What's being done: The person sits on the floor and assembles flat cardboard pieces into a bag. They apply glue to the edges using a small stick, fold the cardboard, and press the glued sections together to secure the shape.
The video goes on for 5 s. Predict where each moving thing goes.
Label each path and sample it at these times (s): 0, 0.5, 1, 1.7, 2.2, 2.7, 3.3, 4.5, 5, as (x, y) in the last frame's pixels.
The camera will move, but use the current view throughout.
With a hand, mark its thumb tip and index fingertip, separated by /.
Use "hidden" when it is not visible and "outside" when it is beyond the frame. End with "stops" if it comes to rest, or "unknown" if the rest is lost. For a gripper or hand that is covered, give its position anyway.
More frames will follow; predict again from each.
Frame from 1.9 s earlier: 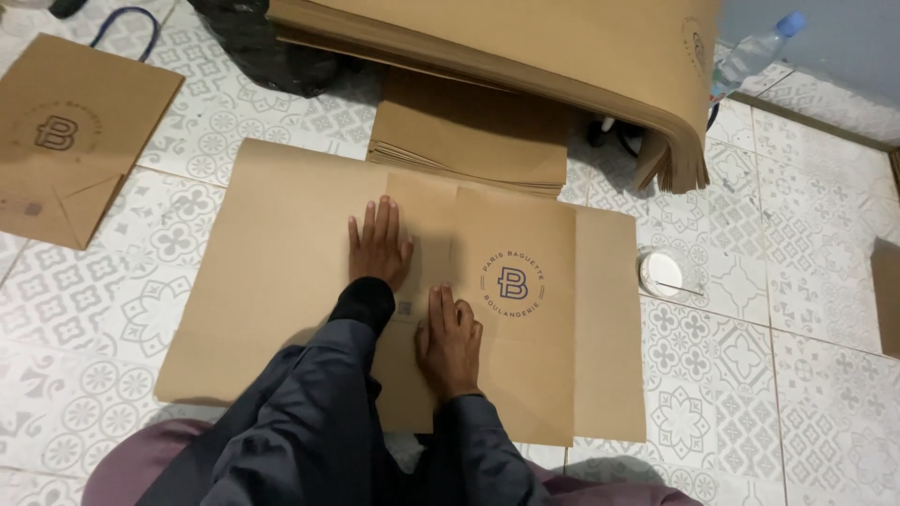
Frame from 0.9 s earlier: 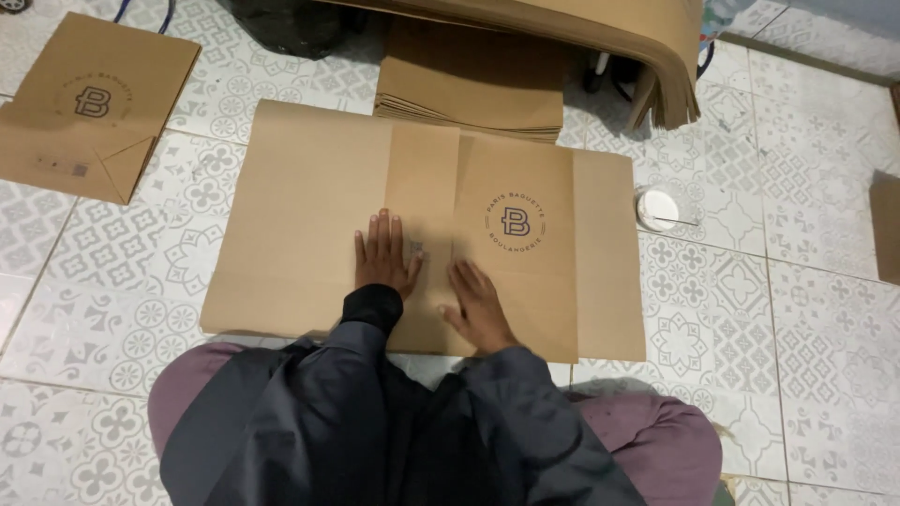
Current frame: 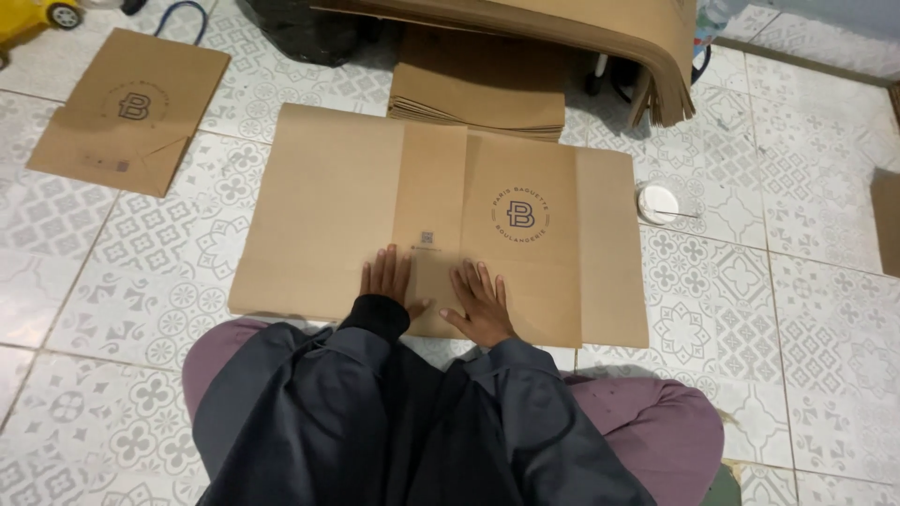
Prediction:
left hand: (428, 303)/(407, 257) (382, 297)/(395, 267) (381, 308)/(392, 259) (389, 326)/(392, 267) (386, 327)/(394, 266) (398, 338)/(393, 263) (459, 309)/(453, 261) (475, 325)/(479, 287) (452, 331)/(461, 287)
right hand: (438, 310)/(451, 268) (436, 309)/(451, 265) (436, 308)/(449, 267) (438, 310)/(451, 269) (451, 308)/(457, 263) (690, 224)/(709, 211) (686, 223)/(684, 216) (677, 224)/(669, 225) (678, 224)/(668, 222)

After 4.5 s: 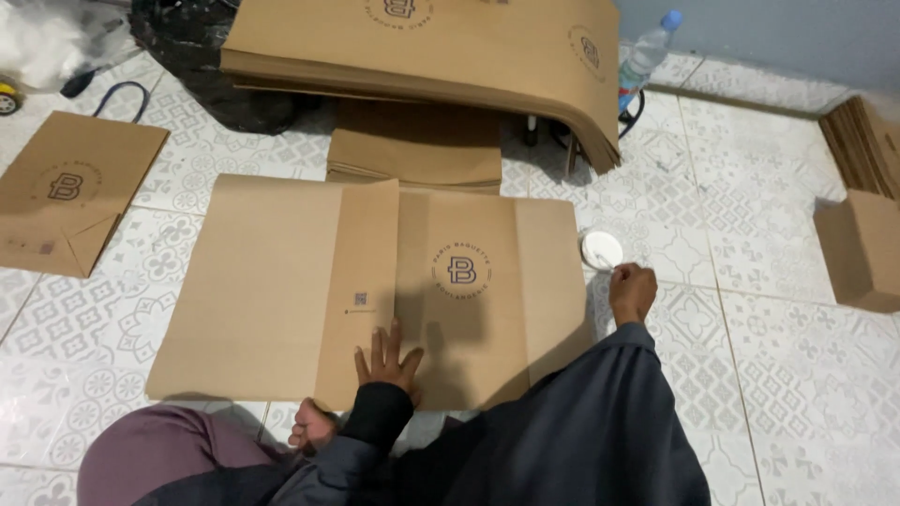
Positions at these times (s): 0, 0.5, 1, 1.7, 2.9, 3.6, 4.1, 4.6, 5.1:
brown paper bag sheet with logo: (425, 292) (429, 292) (425, 292) (404, 297) (400, 275) (399, 276) (403, 280) (391, 281) (403, 279)
thin glue applicator stick: (610, 261) (606, 260) (614, 265) (611, 266) (403, 190) (402, 191) (403, 206) (397, 227) (402, 191)
left hand: (417, 394)/(418, 353) (388, 405)/(396, 357) (352, 393)/(353, 356) (279, 362)/(306, 321) (372, 356)/(365, 311) (362, 355)/(370, 313) (385, 362)/(367, 312) (373, 360)/(365, 312) (376, 354)/(370, 313)
right hand: (622, 273)/(614, 274) (622, 273)/(614, 271) (627, 276)/(620, 275) (623, 276)/(620, 275) (421, 190)/(414, 190) (419, 188)/(411, 189) (422, 201)/(413, 201) (413, 221)/(406, 223) (419, 188)/(411, 192)

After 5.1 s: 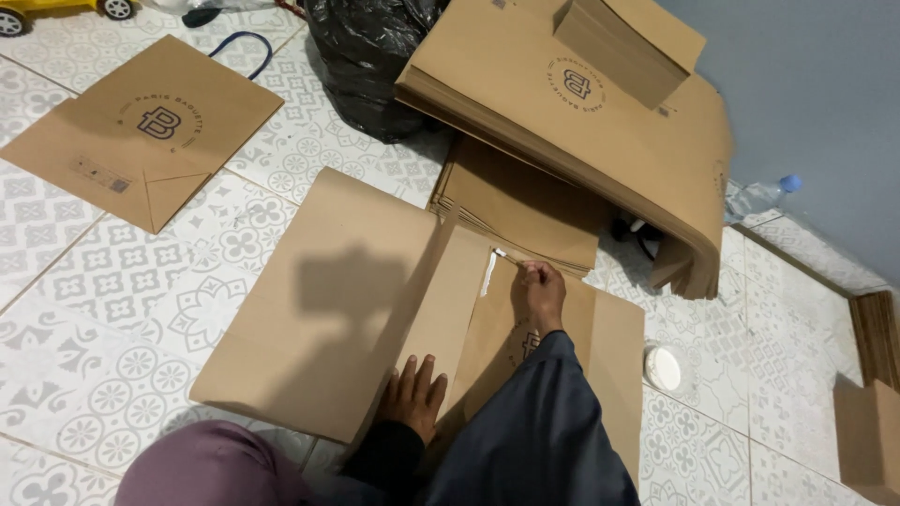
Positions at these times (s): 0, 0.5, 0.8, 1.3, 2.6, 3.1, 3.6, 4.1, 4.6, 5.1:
thin glue applicator stick: (512, 260) (507, 262) (502, 279) (492, 309) (492, 302) (483, 345) (475, 381) (485, 326) (479, 347) (471, 399)
right hand: (533, 266)/(522, 266) (529, 268)/(517, 267) (526, 283)/(514, 282) (517, 313)/(506, 309) (528, 300)/(519, 300) (511, 344)/(509, 344) (504, 385)/(498, 384) (511, 329)/(504, 328) (495, 354)/(499, 360) (497, 410)/(491, 411)

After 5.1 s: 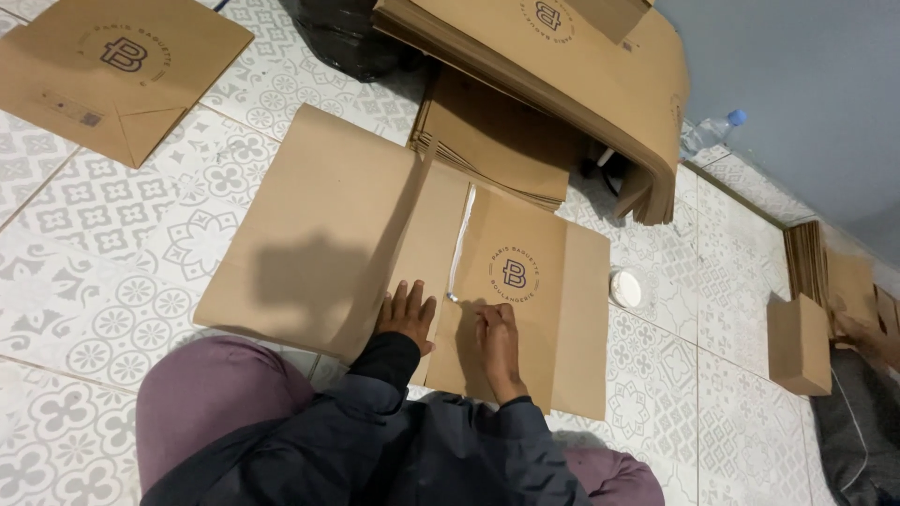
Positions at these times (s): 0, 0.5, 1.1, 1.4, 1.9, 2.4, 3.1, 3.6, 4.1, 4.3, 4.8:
thin glue applicator stick: (463, 302) (464, 281) (457, 306) (455, 315) (452, 324) (450, 333) (448, 348) (465, 325) (464, 320) (458, 342) (463, 316)
right hand: (486, 309)/(481, 311) (482, 299)/(476, 290) (475, 328)/(469, 319) (469, 336)/(464, 328) (464, 347)/(458, 342) (460, 355)/(454, 347) (457, 370)/(451, 361) (490, 344)/(487, 338) (491, 325)/(487, 328) (486, 346)/(484, 351) (492, 323)/(488, 327)

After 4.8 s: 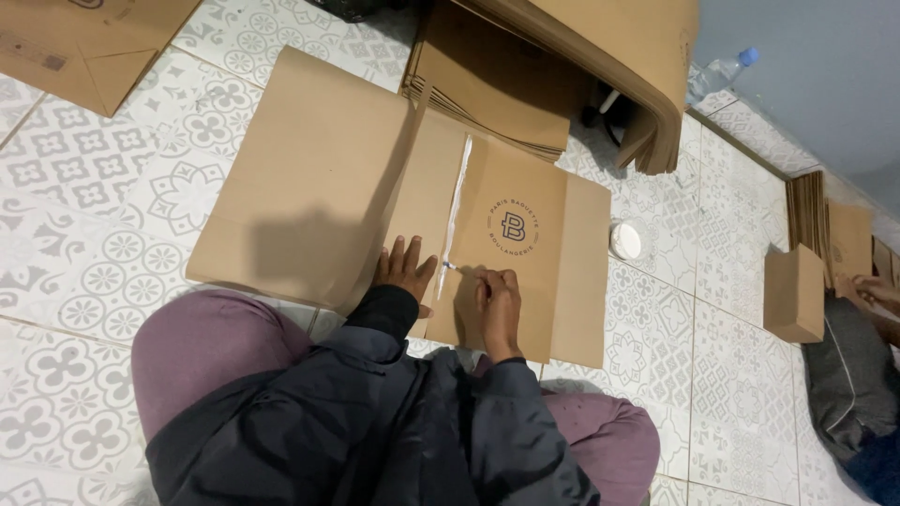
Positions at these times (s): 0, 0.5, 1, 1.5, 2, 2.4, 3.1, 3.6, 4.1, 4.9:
thin glue applicator stick: (460, 268) (453, 306) (452, 319) (641, 260) (634, 246) (640, 250) (563, 271) (460, 297) (456, 304) (449, 329)
right hand: (489, 275)/(485, 279) (478, 315)/(474, 311) (471, 335)/(464, 328) (646, 277)/(645, 271) (639, 259)/(637, 257) (642, 265)/(643, 261) (575, 284)/(573, 277) (484, 301)/(476, 299) (484, 307)/(474, 306) (472, 339)/(462, 333)

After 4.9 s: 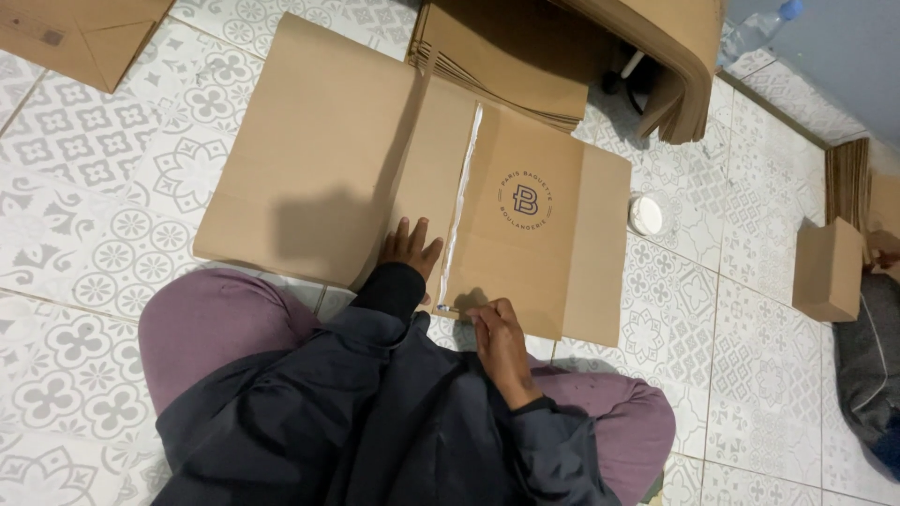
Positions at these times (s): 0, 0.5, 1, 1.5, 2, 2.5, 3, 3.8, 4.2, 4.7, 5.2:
brown paper bag sheet with logo: (477, 208) (477, 207) (477, 208) (477, 208) (479, 207) (480, 207) (486, 206) (485, 209) (486, 210) (501, 210) (498, 201)
thin glue applicator stick: (454, 309) (453, 308) (459, 296) (456, 312) (456, 315) (456, 308) (593, 251) (661, 229) stops
left hand: (425, 302)/(438, 241) (425, 302)/(438, 242) (425, 302)/(438, 241) (425, 302)/(439, 241) (426, 301)/(439, 241) (425, 301)/(439, 242) (460, 256)/(465, 213) (382, 221)/(387, 197) (393, 230)/(393, 210) (439, 265)/(428, 227) (429, 240)/(426, 205)
right hand: (479, 319)/(469, 313) (477, 319)/(468, 313) (477, 312)/(471, 303) (477, 322)/(473, 320) (479, 326)/(468, 319) (475, 316)/(466, 312) (604, 274)/(600, 267) (633, 290)/(638, 281) (453, 379)/(444, 366) (481, 280)/(478, 257) (437, 259)/(451, 233)

